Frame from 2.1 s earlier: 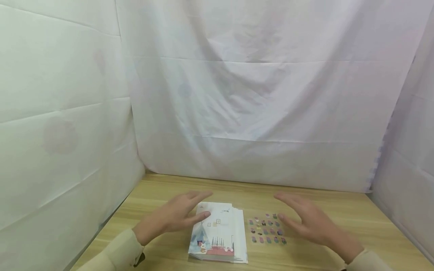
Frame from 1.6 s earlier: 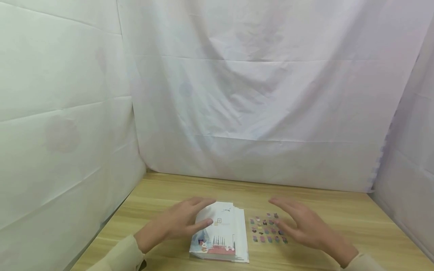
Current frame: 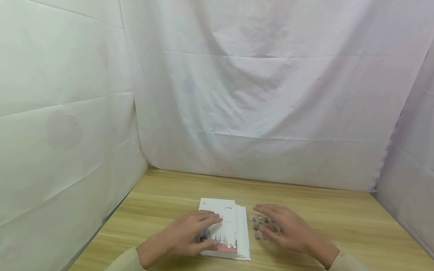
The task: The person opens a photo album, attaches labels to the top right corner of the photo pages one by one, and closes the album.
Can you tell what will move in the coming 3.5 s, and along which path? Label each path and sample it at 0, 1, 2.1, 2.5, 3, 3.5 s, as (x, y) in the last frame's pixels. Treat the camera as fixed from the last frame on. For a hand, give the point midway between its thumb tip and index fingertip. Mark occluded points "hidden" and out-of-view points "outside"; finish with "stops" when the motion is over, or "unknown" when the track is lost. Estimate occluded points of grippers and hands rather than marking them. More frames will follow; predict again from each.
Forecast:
left hand: (220, 232) (220, 241) (218, 243) (218, 241) (216, 237) (209, 227)
right hand: (258, 220) (246, 222) (237, 223) stops

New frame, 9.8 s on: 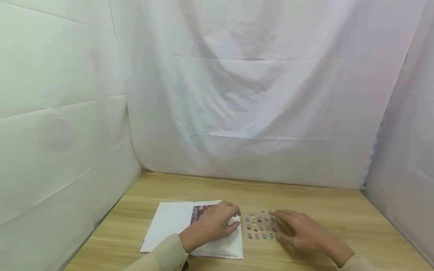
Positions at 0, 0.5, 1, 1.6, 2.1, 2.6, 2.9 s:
left hand: (240, 223) (245, 226) (246, 229) (245, 230) (245, 224) (249, 218) (251, 217)
right hand: (275, 226) (273, 225) (273, 223) (274, 225) (271, 227) (273, 222) (274, 216)

